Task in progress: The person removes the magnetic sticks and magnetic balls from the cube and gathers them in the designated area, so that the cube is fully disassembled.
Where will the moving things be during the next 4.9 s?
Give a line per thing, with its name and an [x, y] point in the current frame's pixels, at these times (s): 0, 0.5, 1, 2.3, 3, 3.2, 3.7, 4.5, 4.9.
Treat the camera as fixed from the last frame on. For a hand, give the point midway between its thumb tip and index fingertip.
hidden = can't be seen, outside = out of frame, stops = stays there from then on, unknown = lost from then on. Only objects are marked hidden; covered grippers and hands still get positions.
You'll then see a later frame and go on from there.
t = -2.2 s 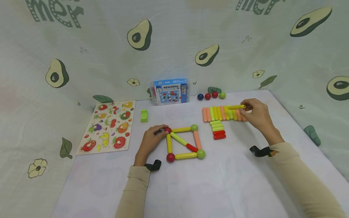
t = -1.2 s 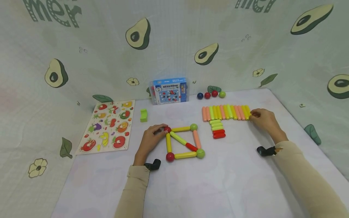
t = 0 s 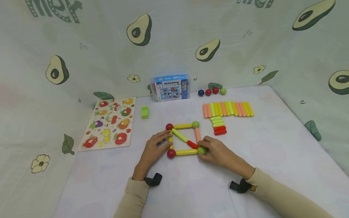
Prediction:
green magnetic ball: [202, 150] [207, 153] [220, 128] [231, 90] stops
yellow magnetic stick: [187, 152] [187, 152] [187, 152] [187, 152] [187, 152] [187, 152] [187, 154] [192, 151] [210, 119]
right hand: [199, 153] [203, 156] [219, 130] [235, 89] [233, 90] [222, 100] [194, 155] [199, 154] [213, 122]

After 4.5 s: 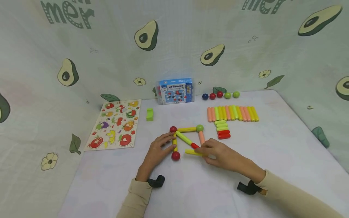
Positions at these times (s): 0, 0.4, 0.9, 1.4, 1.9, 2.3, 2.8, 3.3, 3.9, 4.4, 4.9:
yellow magnetic stick: [195, 153] [213, 121] [209, 113] [206, 112] stops
pink magnetic stick: [202, 139] [202, 139] [202, 139] [202, 139] [202, 139] [202, 139] [204, 139] [213, 132] [233, 120] [247, 112] [257, 110]
right hand: [201, 156] [216, 125] [211, 116] [207, 116] [206, 122] [204, 144] [206, 143] [216, 136] [238, 122] [253, 114] [262, 113]

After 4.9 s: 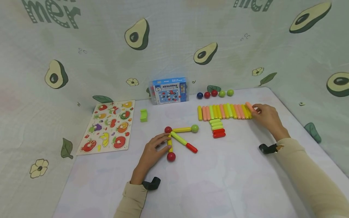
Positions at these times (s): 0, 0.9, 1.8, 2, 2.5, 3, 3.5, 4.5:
short red magnetic stick: [191, 148] [191, 148] [193, 147] [195, 148] [213, 143] [219, 140] stops
right hand: [256, 111] [226, 124] [192, 151] [196, 151] [215, 147] [223, 142] [209, 142] [186, 140]

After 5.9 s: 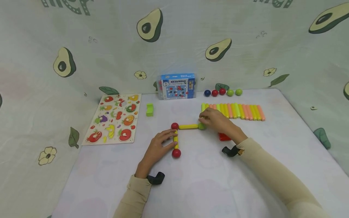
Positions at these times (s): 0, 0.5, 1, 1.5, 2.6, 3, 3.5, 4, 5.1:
green magnetic ball: [202, 126] [202, 129] [202, 128] [201, 128] [200, 127] [206, 122] [230, 99] [250, 88] [247, 92]
right hand: [201, 120] [199, 131] [198, 130] [198, 129] [200, 129] [203, 124] [230, 100] [251, 88] [220, 104]

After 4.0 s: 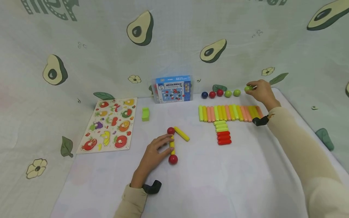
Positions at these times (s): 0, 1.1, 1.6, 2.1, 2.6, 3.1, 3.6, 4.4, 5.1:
yellow magnetic stick: [182, 134] [182, 134] [180, 134] [196, 116] stops
red magnetic ball: [173, 159] [173, 159] [173, 159] [173, 159] [173, 159] [182, 152] [183, 153] [204, 99] [197, 93]
red magnetic ball: [171, 131] [171, 131] [171, 131] [171, 131] [171, 131] [158, 138] hidden hidden hidden
right hand: [249, 89] [217, 107] [183, 138] [196, 117] [196, 120] [183, 153] [181, 158] [205, 101] [199, 94]

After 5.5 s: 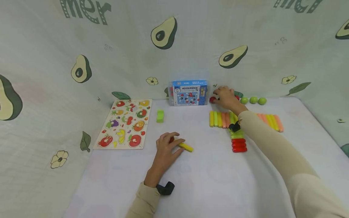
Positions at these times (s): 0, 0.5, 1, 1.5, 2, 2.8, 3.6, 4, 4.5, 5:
yellow magnetic stick: [185, 146] [187, 145] [190, 144] [204, 124] [208, 116] [211, 120] stops
red magnetic ball: hidden [174, 139] [177, 140] [177, 139] [177, 140] [180, 137] [205, 135] [231, 121] [253, 107] [267, 99]
left hand: [185, 146] [176, 141] [179, 141] [179, 141] [179, 141] [182, 139] [190, 145] [187, 144] stops
right hand: [216, 98] [202, 139] [195, 148] [206, 127] [208, 121] [201, 134] [207, 136] [234, 121] [257, 107] [270, 98]

